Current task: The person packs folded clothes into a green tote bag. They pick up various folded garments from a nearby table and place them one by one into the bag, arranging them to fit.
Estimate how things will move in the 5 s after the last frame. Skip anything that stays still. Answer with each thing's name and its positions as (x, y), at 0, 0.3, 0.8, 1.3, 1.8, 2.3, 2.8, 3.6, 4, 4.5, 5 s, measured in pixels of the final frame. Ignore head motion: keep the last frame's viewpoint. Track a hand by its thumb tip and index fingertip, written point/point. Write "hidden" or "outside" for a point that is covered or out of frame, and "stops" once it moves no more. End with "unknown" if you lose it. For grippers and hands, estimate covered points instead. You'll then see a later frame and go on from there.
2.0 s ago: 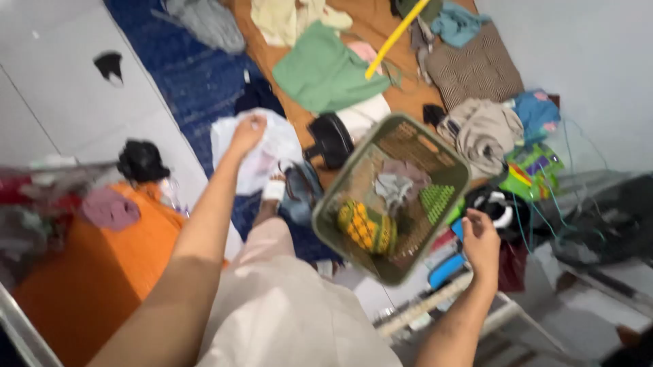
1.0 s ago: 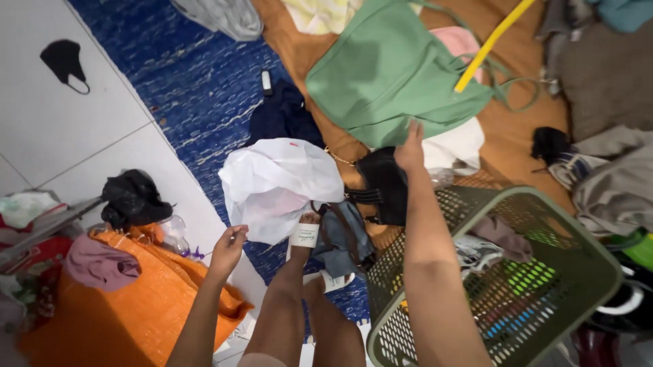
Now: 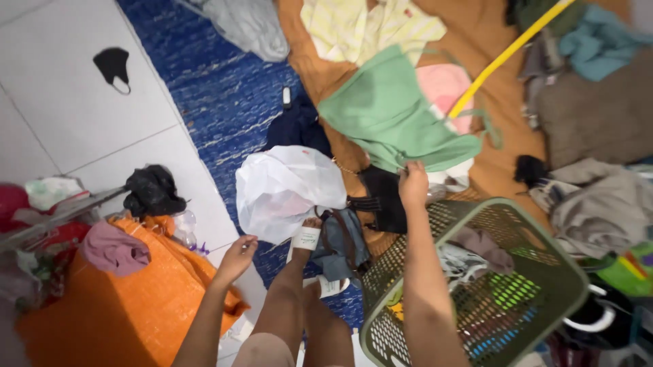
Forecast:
green tote bag: (393, 114) (405, 181) (353, 227) (427, 202) outside outside outside outside outside outside outside
left hand: (254, 243)/(255, 239) (265, 202)/(269, 200) (361, 188)/(370, 188) (414, 181)/(423, 182) unknown
right hand: (402, 170)/(406, 165) (393, 230)/(393, 227) (357, 288)/(359, 282) (337, 323)/(342, 306) outside outside outside outside outside outside outside

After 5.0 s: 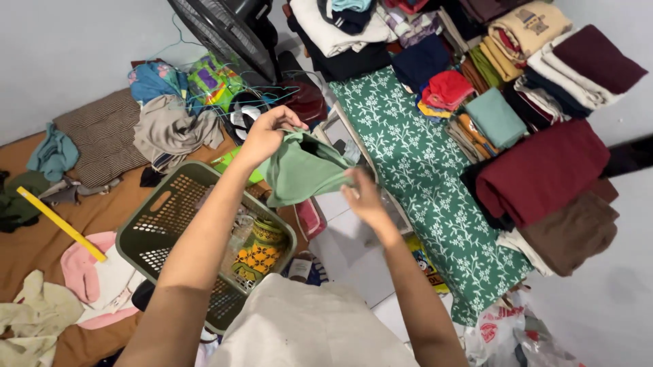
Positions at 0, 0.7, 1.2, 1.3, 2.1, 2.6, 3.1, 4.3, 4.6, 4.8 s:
green tote bag: (304, 169) (299, 196) (312, 169) (314, 173) (295, 202) (304, 169) (312, 170) (285, 139) (273, 118) (276, 122)
left hand: (285, 135)/(297, 125) (221, 142)/(224, 140) (297, 162)/(277, 136) (294, 153)/(285, 134) (316, 142)/(305, 147) (313, 106)/(304, 115) (275, 104)/(270, 104) (238, 54)/(254, 73) (216, 48)/(235, 52) (229, 54)/(245, 49)
right hand: (342, 187)/(345, 173) (358, 129)/(354, 123) (309, 116)/(304, 116) (308, 123)/(300, 123) (348, 154)/(352, 138) (303, 215)/(331, 180) (373, 183)/(374, 170) (347, 188)/(351, 178) (343, 207)/(344, 197) (302, 230)/(295, 205)

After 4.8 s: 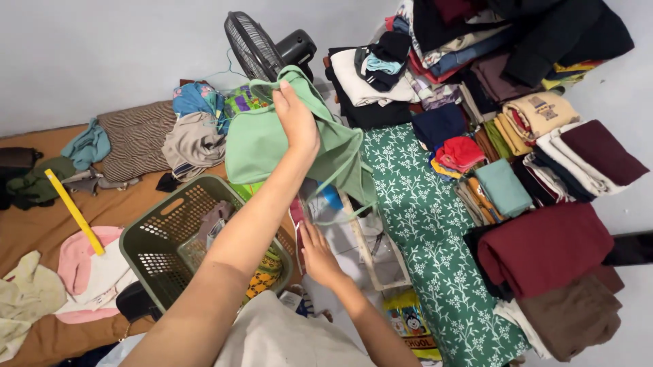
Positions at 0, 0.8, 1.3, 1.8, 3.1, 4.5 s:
green tote bag: (306, 145) (291, 156) (290, 182) (322, 204) (451, 176) (485, 163)
left hand: (283, 86)/(296, 84) (253, 88)/(273, 83) (204, 138)/(224, 135) (217, 178)/(226, 181) (450, 64)/(440, 66) (455, 97)/(481, 71)
right hand: (306, 247)/(304, 223) (317, 256)/(328, 228) (391, 182)/(383, 179) (442, 162)/(432, 151) (557, 253)/(578, 248) (585, 221)/(593, 197)

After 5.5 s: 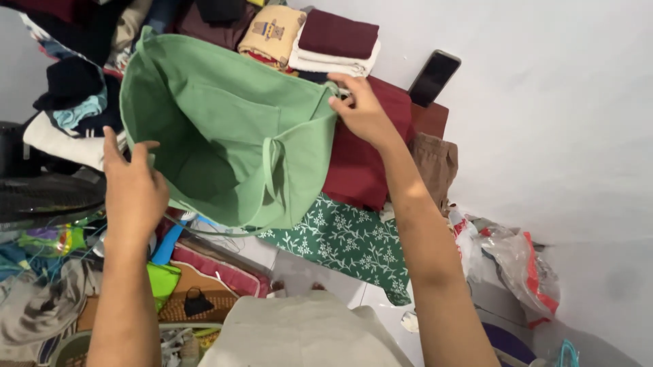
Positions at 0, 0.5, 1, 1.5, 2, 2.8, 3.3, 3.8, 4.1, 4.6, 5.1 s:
green tote bag: (230, 133) (226, 133) (219, 132) (220, 134) (221, 135) (220, 134) (220, 137) (223, 141) (226, 146) (243, 144) (238, 145)
large folded maroon garment: (365, 151) (365, 151) (378, 145) (381, 144) (390, 144) (391, 143) (391, 138) (385, 144) (371, 144) (365, 144) (378, 144)
left hand: (153, 174)/(154, 142) (140, 173)/(138, 141) (131, 178)/(130, 144) (132, 180)/(133, 143) (131, 177)/(130, 142) (125, 175)/(122, 141) (123, 179)/(119, 144) (119, 191)/(124, 150) (123, 185)/(115, 174) (179, 177)/(176, 177) (224, 205)/(230, 174)
right hand: (333, 102)/(329, 80) (399, 170)/(398, 178) (373, 180)/(367, 187) (367, 179)/(371, 179) (369, 168)/(375, 170) (397, 177)/(376, 163) (408, 142)/(370, 138) (375, 130)/(365, 130) (360, 135)/(360, 136) (359, 138)/(355, 136) (391, 136)/(390, 123)

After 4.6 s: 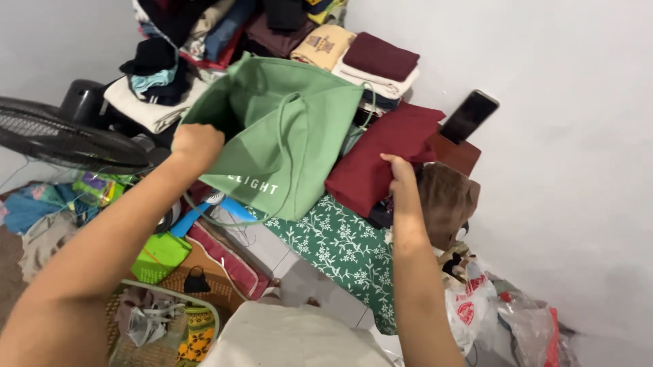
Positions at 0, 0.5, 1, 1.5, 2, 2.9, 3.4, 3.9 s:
green tote bag: (276, 133) (272, 132) (256, 142) (228, 157) (223, 157) (248, 129) (263, 137) (251, 147)
large folded maroon garment: (383, 155) (408, 153) (365, 9) (293, 67) (269, 127) (265, 141) (251, 157) (247, 131)
left hand: (214, 146)/(211, 147) (243, 179)/(256, 155) (219, 184)/(245, 198) (192, 181)/(212, 188) (144, 101)/(135, 82) (112, 118)/(129, 68) (142, 118)/(163, 73) (164, 88)/(156, 59)
right hand: (383, 155)/(380, 154) (412, 157)/(414, 146) (364, 36)/(365, 11) (290, 107)/(302, 87) (295, 152)/(297, 122) (278, 126)/(285, 120) (250, 156)/(249, 156) (250, 110)/(247, 95)

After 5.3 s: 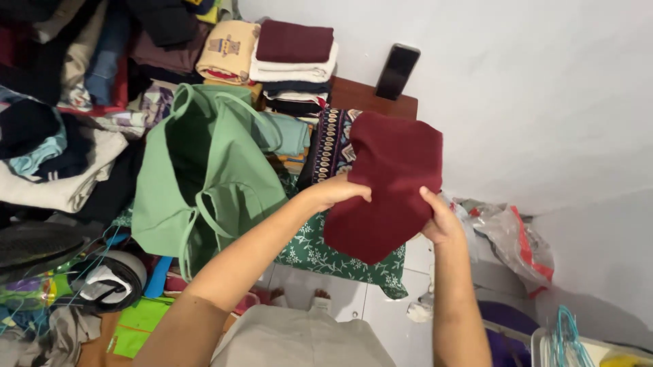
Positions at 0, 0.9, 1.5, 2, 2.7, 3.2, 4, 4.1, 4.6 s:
green tote bag: (206, 178) (206, 178) (206, 178) (206, 178) (206, 178) (206, 178) (230, 191) (234, 194) (217, 195)
large folded maroon garment: (388, 183) (378, 260) (384, 238) (384, 242) (381, 247) (407, 255) (322, 110) (285, 94) (259, 149)
left hand: (369, 197)/(377, 188) (359, 286)/(373, 254) (383, 220)/(373, 229) (387, 233)/(361, 218) (386, 236)/(378, 231) (404, 242)/(417, 215) (231, 140)/(217, 116) (202, 147)/(194, 135) (62, 184)/(90, 134)
right hand: (422, 190)/(409, 182) (389, 290)/(387, 269) (413, 230)/(432, 220) (393, 223)/(400, 219) (398, 219)/(400, 224) (482, 216)/(445, 199) (329, 117)/(325, 99) (303, 101)/(288, 89) (251, 162)/(271, 137)

